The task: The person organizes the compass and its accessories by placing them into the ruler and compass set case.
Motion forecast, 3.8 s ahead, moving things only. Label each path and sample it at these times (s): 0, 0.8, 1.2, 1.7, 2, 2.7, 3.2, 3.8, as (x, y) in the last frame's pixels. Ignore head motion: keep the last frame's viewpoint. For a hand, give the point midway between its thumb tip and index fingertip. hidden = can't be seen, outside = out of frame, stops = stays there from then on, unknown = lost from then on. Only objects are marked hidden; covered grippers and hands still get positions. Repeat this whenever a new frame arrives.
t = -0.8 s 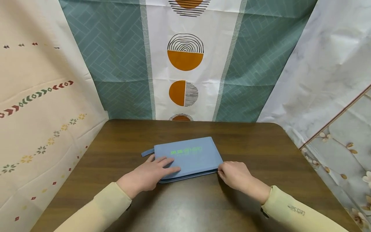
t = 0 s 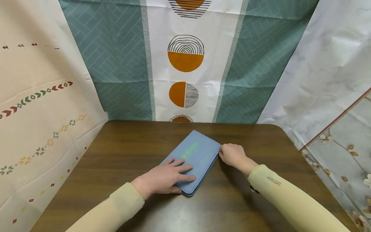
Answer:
left hand: (186, 186) (199, 186) stops
right hand: (222, 154) (210, 144) (208, 147) (209, 154) (210, 161) (210, 179) (211, 190) (212, 192)

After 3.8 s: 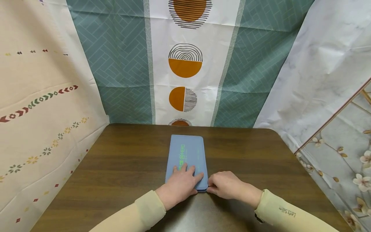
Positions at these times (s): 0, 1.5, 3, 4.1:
blue zippered compass set case: (187, 162) (183, 160) (180, 160) (178, 160)
left hand: (199, 184) (191, 184) (198, 182) (199, 176)
right hand: (210, 191) (216, 165) (207, 185) (212, 183)

